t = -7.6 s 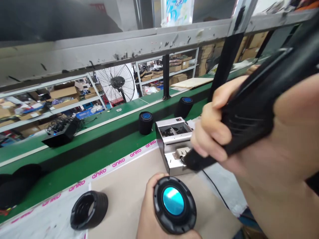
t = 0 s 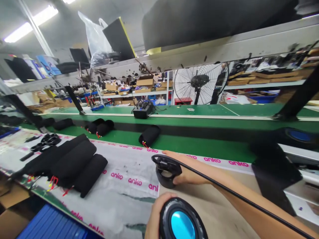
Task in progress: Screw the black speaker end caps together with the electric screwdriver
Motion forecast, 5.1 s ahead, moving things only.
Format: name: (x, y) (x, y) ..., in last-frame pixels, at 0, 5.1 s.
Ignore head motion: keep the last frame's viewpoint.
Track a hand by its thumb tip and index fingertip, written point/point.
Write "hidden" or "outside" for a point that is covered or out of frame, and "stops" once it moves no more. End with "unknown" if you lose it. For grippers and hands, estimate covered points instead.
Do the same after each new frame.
black cylindrical speaker with blue ends: (182, 224) outside
black end cap ring: (166, 175) outside
left hand: (170, 212)/(171, 196) outside/(286, 206)

